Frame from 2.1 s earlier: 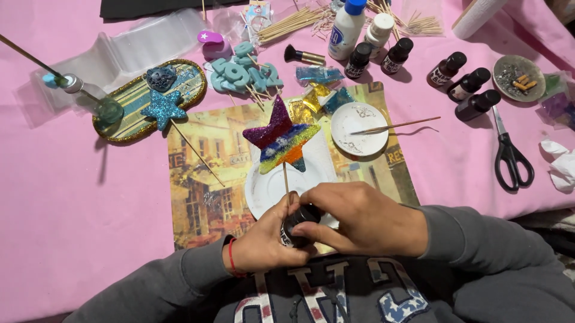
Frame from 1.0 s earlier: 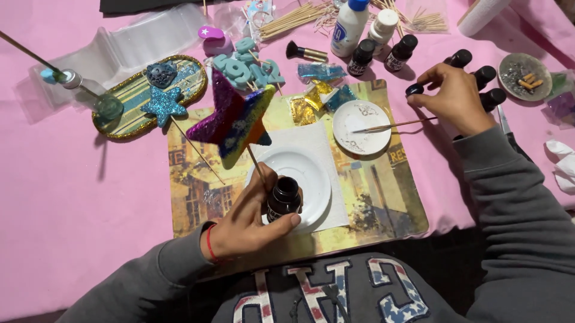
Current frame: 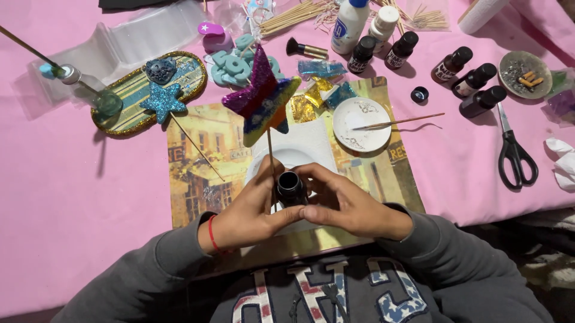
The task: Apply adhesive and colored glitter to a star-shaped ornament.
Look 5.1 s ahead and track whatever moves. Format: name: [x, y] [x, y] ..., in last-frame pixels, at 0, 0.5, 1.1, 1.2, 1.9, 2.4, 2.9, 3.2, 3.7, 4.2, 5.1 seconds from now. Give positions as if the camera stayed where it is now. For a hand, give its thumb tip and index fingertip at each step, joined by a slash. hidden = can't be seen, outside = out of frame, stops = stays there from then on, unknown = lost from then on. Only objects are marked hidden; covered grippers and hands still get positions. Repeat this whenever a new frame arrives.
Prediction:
multicolored glitter star on a stick: [261, 99] [277, 121] [305, 180] [302, 179] [298, 196] [296, 195] [298, 197] stops
dark glitter bottle: [291, 190] [324, 201] [372, 162] [359, 156] [334, 178] [330, 179] stops
left hand: [308, 211]/[289, 184] [296, 227]/[275, 201] [242, 190]/[233, 192] [237, 185]/[236, 183] [238, 188]/[245, 181] [235, 191]/[244, 182] [236, 193]/[247, 184] stops
right hand: [301, 216]/[286, 178] [323, 217]/[315, 185] [379, 186]/[361, 143] [363, 182]/[351, 137] [334, 196]/[324, 158] [328, 198]/[322, 167] stops

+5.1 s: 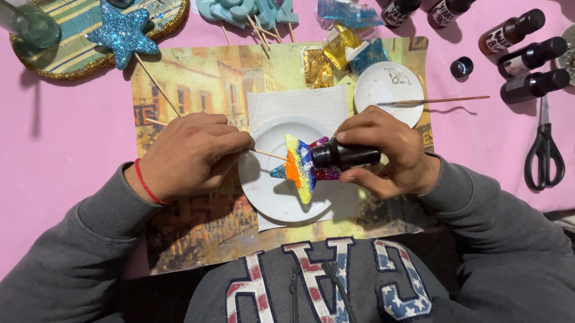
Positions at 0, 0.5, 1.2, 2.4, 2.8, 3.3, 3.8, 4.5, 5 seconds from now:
dark glitter bottle: [347, 153] [346, 153] [342, 149] [344, 145] [343, 145] [341, 143] [344, 146] stops
right hand: [339, 174]/[341, 138] [340, 173]/[343, 136] [335, 171]/[339, 133] [337, 166]/[342, 129] [334, 166]/[338, 128] [333, 164]/[336, 128] [338, 164]/[342, 126] stops

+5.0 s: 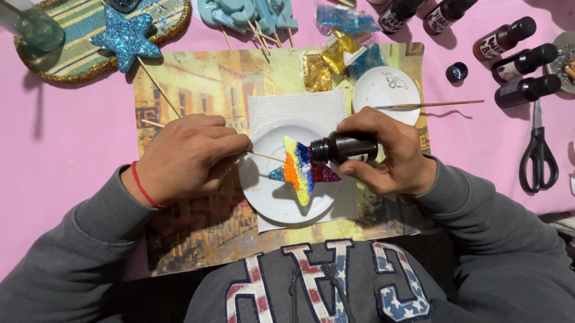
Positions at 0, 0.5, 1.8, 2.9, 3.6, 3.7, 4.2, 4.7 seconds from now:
multicolored glitter star on a stick: [301, 169] [301, 167] [300, 164] [299, 163] [298, 159] stops
dark glitter bottle: [345, 147] [344, 157] [344, 154] [342, 156] [343, 159] [343, 160] [345, 165] [345, 167]
left hand: [230, 156]/[242, 147] [228, 156]/[240, 147] [225, 154]/[237, 145] [226, 154]/[237, 145] [226, 151]/[236, 141] [225, 151]/[236, 141] [225, 148]/[232, 140] [221, 147]/[232, 139]
right hand: [338, 169]/[343, 129] [340, 177]/[341, 139] [338, 174]/[342, 136] [334, 178]/[335, 138] [336, 181]/[336, 143] [337, 180]/[338, 143] [340, 185]/[339, 147] [341, 187]/[340, 150]

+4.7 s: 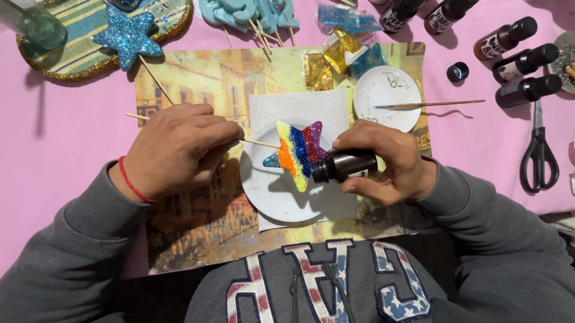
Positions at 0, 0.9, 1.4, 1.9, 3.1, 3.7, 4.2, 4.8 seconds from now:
multicolored glitter star on a stick: [296, 154] [297, 155] [298, 157] [298, 158] [302, 177] [298, 176] [305, 174] [299, 158]
dark glitter bottle: [345, 166] [348, 159] [347, 160] [344, 161] [339, 155] [357, 144] [365, 145] [364, 145]
left hand: [220, 146]/[231, 138] [222, 144]/[230, 138] [222, 145]/[232, 139] [222, 146]/[232, 140] [227, 165]/[243, 153] [214, 165]/[233, 152] [220, 171]/[236, 162] [235, 161]/[232, 159]
right hand: [341, 186]/[340, 149] [344, 180]/[345, 140] [341, 181]/[342, 144] [340, 181]/[340, 145] [333, 175]/[335, 136] [356, 164]/[359, 117] [366, 166]/[369, 116] [366, 167]/[368, 116]

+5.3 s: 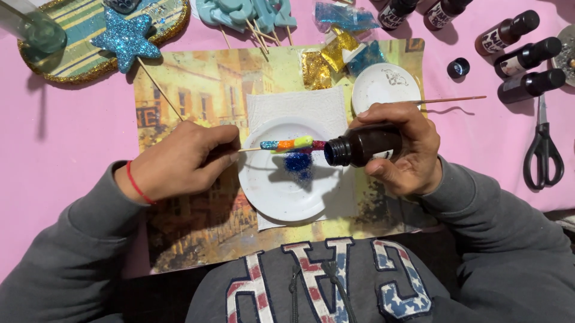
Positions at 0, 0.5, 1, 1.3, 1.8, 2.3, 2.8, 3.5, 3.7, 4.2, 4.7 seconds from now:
multicolored glitter star on a stick: [295, 144] [302, 158] [298, 158] stops
dark glitter bottle: [364, 146] [361, 147] [346, 148] [341, 147] [341, 144] [340, 145] [342, 146] [343, 147] [344, 140] [341, 140] [341, 150]
left hand: [232, 157]/[228, 154] [243, 184]/[234, 193] [247, 189]/[244, 200] [248, 192]/[244, 203] stops
right hand: [366, 167]/[368, 117] [357, 169]/[360, 124] [336, 168]/[344, 125] [331, 167]/[339, 124] [333, 162]/[338, 123] [331, 161]/[334, 125] [333, 164]/[337, 124] [336, 163]/[339, 125] [336, 157]/[342, 119] [333, 154]/[338, 120] [332, 165]/[334, 129]

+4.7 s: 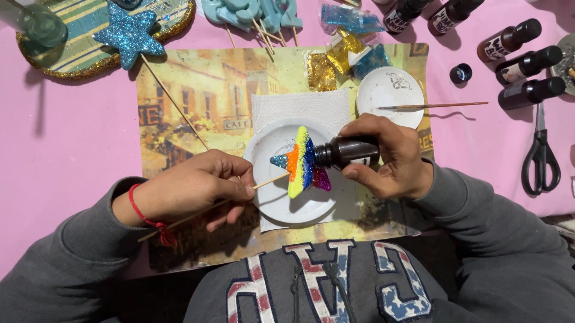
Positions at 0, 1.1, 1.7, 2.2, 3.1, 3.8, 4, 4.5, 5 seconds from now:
dark glitter bottle: [348, 153] [344, 164] [343, 169] [345, 169] [356, 169] [355, 167] [355, 166] [354, 172] [365, 177]
right hand: [339, 167]/[341, 131] [337, 183]/[337, 145] [339, 187]/[337, 150] [340, 188]/[336, 149] [350, 189]/[349, 146] [349, 188]/[347, 147] [350, 187]/[348, 144] [351, 191]/[347, 148] [361, 206]/[360, 157]

